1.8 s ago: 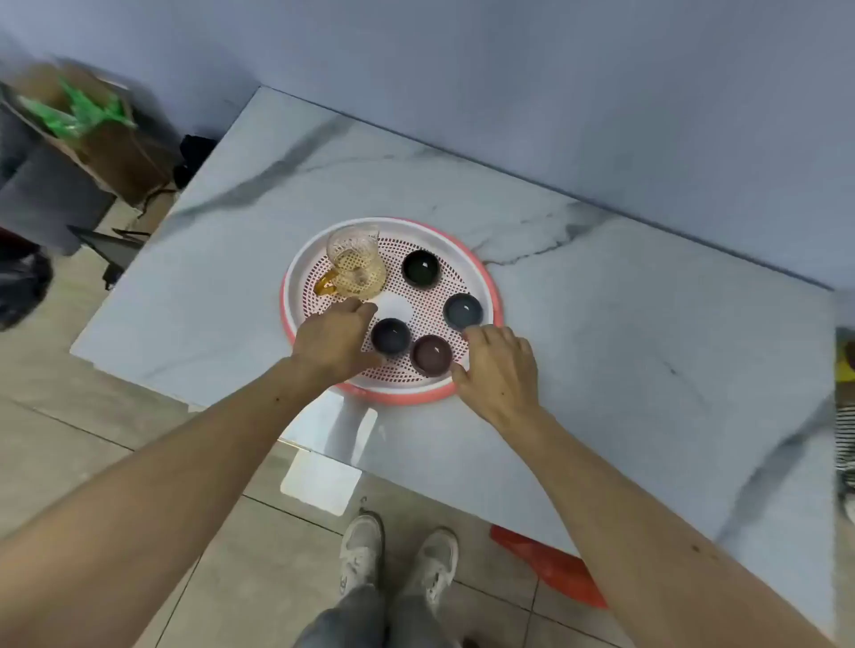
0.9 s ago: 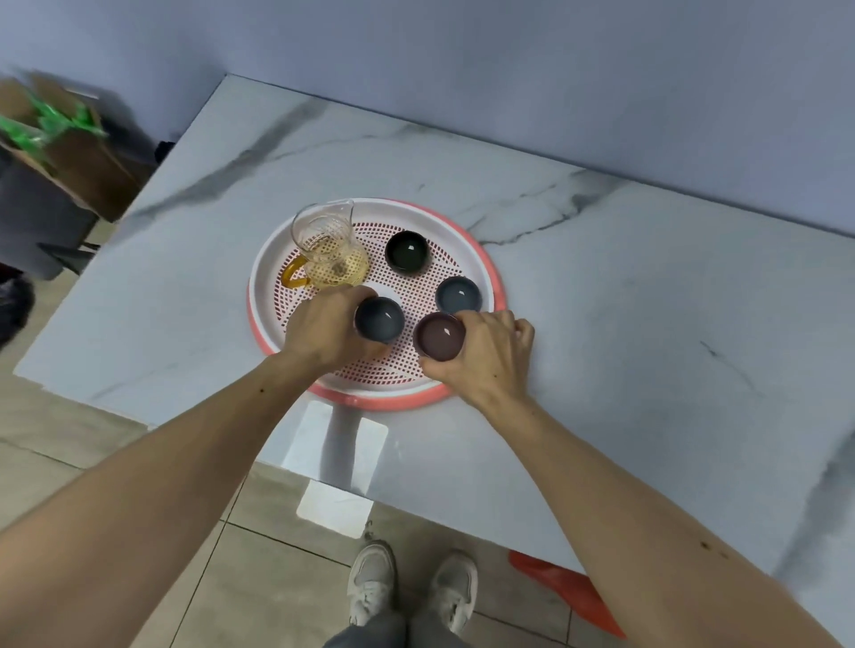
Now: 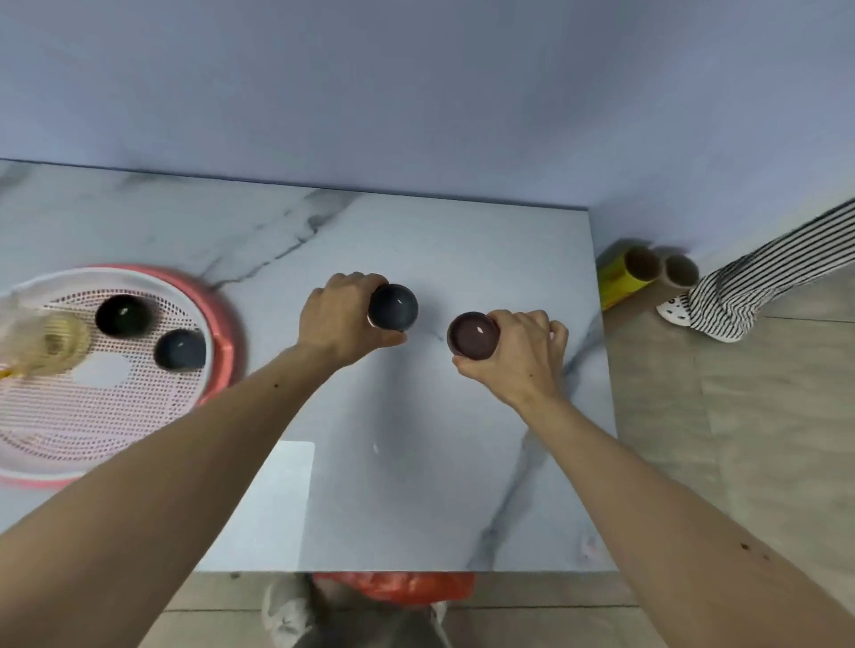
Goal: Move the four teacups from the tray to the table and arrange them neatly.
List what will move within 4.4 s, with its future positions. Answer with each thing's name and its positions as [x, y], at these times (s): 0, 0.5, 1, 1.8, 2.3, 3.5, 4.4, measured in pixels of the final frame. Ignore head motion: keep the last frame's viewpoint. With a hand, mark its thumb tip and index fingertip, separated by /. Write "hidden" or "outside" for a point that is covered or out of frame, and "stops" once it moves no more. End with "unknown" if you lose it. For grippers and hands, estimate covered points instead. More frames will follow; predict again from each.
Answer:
dark blue-gray teacup: [393, 307] [436, 306] stops
reddish-brown teacup: [473, 335] [512, 313] stops
greenish-black teacup: [123, 317] [123, 317] [123, 317] [123, 317] [123, 317] [132, 314] [337, 325]
blue-gray teacup: [180, 351] [180, 351] [180, 351] [180, 351] [180, 351] [154, 347] [400, 356]
left hand: [406, 336]/[387, 291] [447, 328]/[430, 291] [444, 326]/[422, 278] [139, 392]/[137, 365] outside [130, 337]/[105, 297] [338, 354]/[324, 299]
right hand: [455, 353]/[487, 334] [498, 326]/[521, 308] [494, 328]/[525, 297] [274, 361]/[267, 328] [128, 385]/[129, 349] [154, 374]/[179, 329] [386, 383]/[417, 333]

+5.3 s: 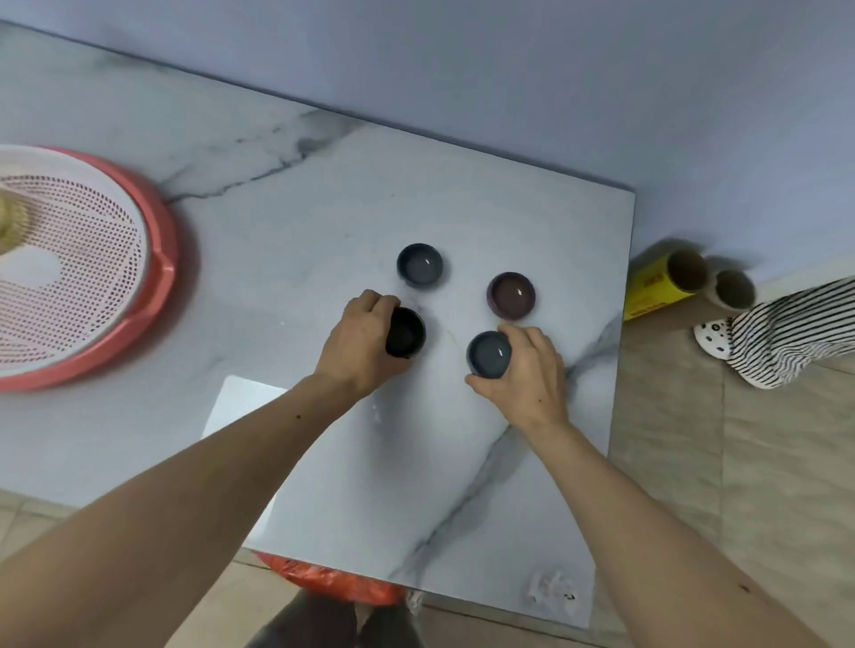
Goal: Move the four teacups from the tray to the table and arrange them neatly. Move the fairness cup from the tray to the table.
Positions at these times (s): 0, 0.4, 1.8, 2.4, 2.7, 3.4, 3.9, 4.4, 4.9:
glass fairness cup with amber handle: [9, 219] [9, 219] [9, 219] [30, 214] [41, 212] [38, 230] [218, 267] [431, 276] [519, 260]
left hand: [405, 357]/[395, 309] [409, 371]/[396, 321] outside outside outside outside [14, 309]/[50, 254] [287, 276]/[314, 224] [439, 286]/[435, 251]
right hand: [467, 378]/[500, 332] [468, 391]/[503, 344] outside outside outside outside [85, 320]/[82, 356] [404, 322]/[391, 351] [562, 293]/[554, 319]

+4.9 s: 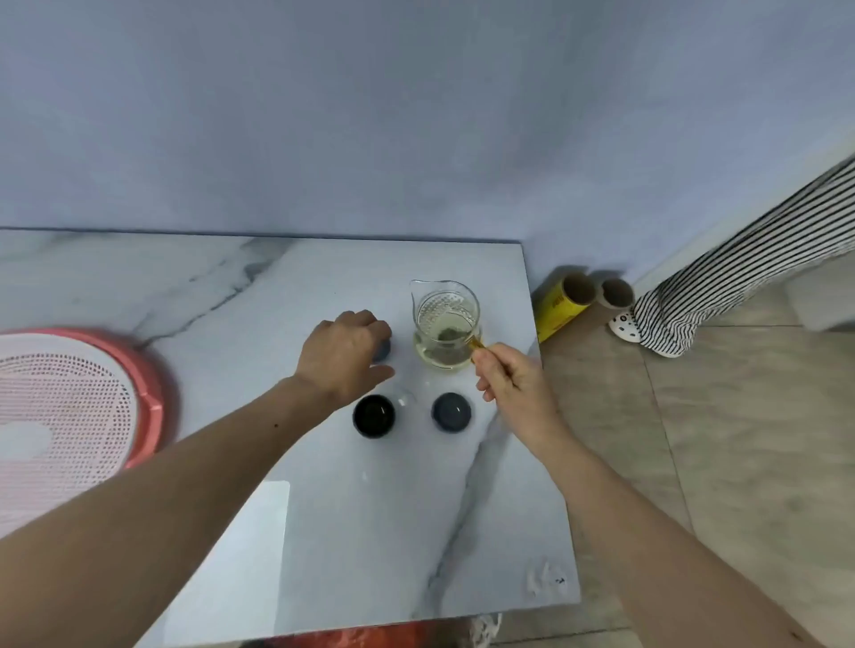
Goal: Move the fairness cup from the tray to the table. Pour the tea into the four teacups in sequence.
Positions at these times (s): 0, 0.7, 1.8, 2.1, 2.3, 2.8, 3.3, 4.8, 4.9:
glass fairness cup with amber handle: [446, 325] [477, 352] [511, 420] [508, 432] [507, 439] [506, 428] stops
left hand: [392, 368]/[382, 341] [441, 382]/[425, 343] [473, 440]/[437, 402] [470, 437]/[439, 406] stops
right hand: [476, 352]/[476, 373] [513, 345]/[514, 369] [537, 397]/[546, 405] [523, 405]/[540, 414] [518, 406]/[537, 423] [508, 404]/[525, 402] [501, 408]/[524, 399] [494, 408]/[523, 396] [500, 408]/[531, 408]

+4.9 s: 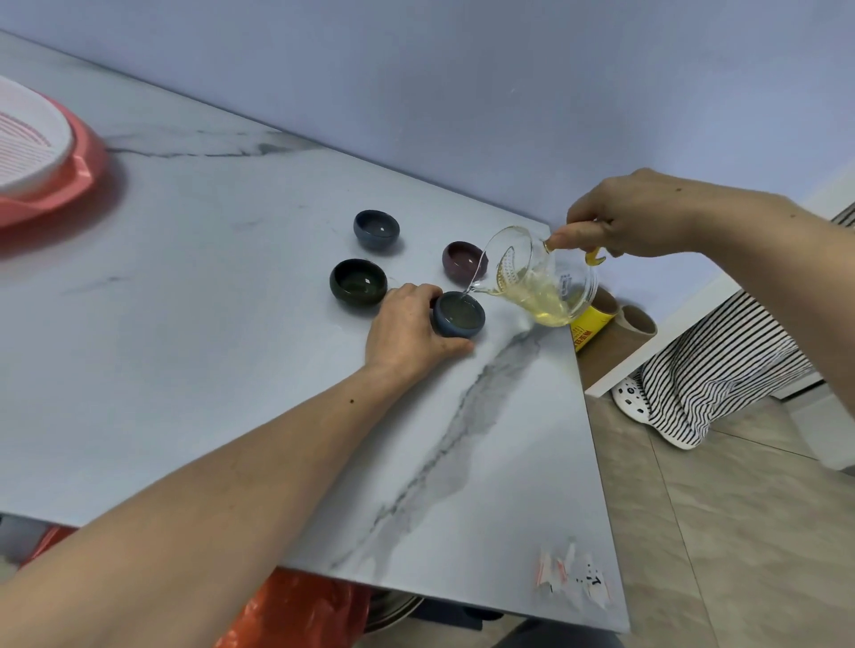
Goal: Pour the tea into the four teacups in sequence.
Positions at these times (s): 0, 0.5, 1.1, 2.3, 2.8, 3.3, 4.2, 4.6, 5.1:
glass fairness cup with amber handle: [538, 277] [551, 253] [540, 240] [533, 222] [527, 217] [529, 217] [538, 236] [523, 196] [439, 176]
left hand: [478, 346]/[445, 303] [481, 314]/[453, 263] [470, 282]/[450, 245] [471, 283]/[454, 247] [470, 284]/[454, 246] [470, 283]/[454, 247] [470, 281]/[455, 253] [449, 226]/[432, 190] [381, 242]/[353, 199]
right hand: [543, 239]/[582, 257] [586, 209]/[609, 251] [542, 200]/[562, 220] [519, 199]/[553, 201] [512, 197]/[555, 194] [514, 196]/[556, 190] [538, 205]/[566, 218] [537, 150]/[551, 176] [441, 137]/[465, 155]

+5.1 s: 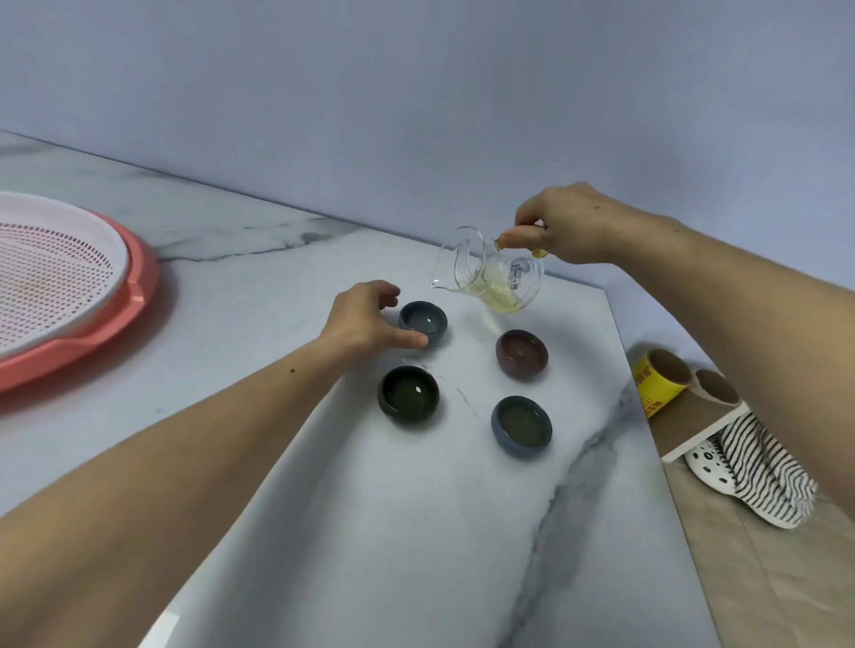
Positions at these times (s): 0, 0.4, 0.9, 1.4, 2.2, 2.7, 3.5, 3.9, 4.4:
glass fairness cup with amber handle: [490, 271] [480, 282] [467, 275] [463, 273] [461, 277] [478, 277] [487, 292] [471, 343] [451, 347]
left hand: [429, 342]/[397, 292] [433, 348]/[416, 308] [434, 348]/[417, 309] [434, 348]/[417, 309] [433, 347]/[414, 306] [433, 348]/[415, 307] [403, 350]/[391, 327] [413, 435]/[390, 360] [414, 430]/[402, 373]
right hand: [493, 235]/[517, 246] [475, 258]/[507, 259] [461, 256]/[492, 249] [459, 251]/[490, 238] [457, 251]/[483, 239] [475, 256]/[512, 250] [495, 256]/[523, 267] [465, 318]/[508, 312] [446, 330]/[477, 304]

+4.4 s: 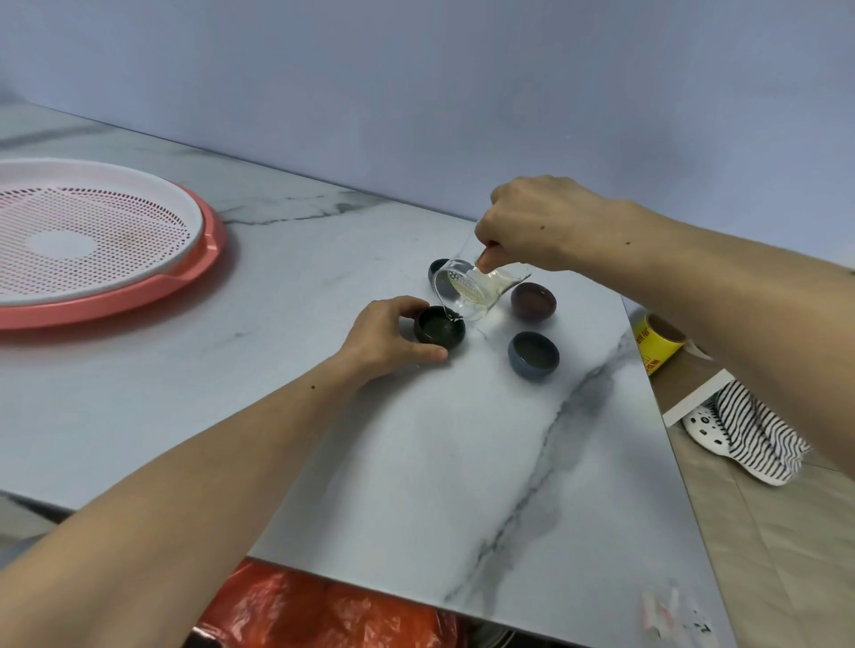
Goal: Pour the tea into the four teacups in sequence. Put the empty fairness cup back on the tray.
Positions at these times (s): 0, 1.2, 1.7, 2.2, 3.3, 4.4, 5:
glass fairness cup with amber handle: [478, 278] [463, 262] [464, 261] [464, 263] [517, 241] outside [58, 110]
left hand: [445, 352]/[434, 310] [445, 353]/[433, 313] [444, 353]/[433, 312] [444, 353]/[434, 313] [452, 296]/[425, 246] outside outside
right hand: [475, 262]/[499, 244] [464, 247]/[480, 223] [466, 251]/[480, 226] [468, 252]/[481, 227] [550, 204]/[576, 246] outside [72, 114]/[76, 160]

